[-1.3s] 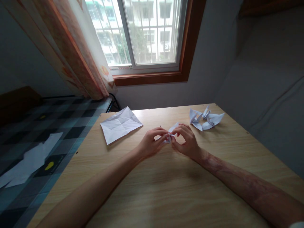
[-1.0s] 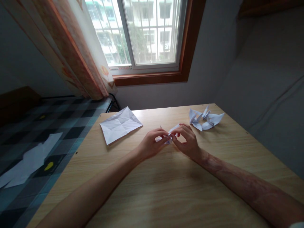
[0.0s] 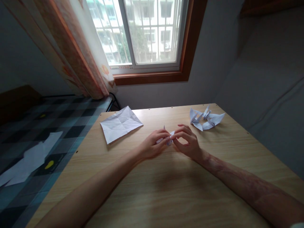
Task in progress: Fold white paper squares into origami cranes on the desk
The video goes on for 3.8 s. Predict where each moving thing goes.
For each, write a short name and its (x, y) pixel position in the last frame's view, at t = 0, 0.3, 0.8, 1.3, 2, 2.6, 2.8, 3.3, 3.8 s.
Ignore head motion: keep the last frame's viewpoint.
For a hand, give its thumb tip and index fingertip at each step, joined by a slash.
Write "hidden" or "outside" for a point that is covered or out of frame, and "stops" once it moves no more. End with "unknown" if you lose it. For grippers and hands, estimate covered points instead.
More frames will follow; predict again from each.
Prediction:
left hand: (171, 139)/(174, 142) (171, 138)/(174, 139) (173, 141)/(174, 138) (168, 137)/(174, 134) (168, 137)/(169, 135) (167, 138)/(167, 138) stops

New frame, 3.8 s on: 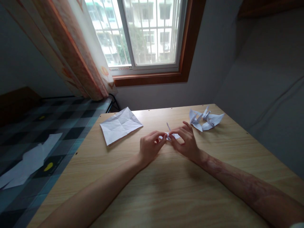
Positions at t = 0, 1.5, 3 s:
left hand: (166, 137)/(167, 138) (165, 136)/(168, 134) (163, 133)/(162, 129)
right hand: (171, 136)/(170, 137) (171, 134)/(172, 130) (172, 130)/(170, 136)

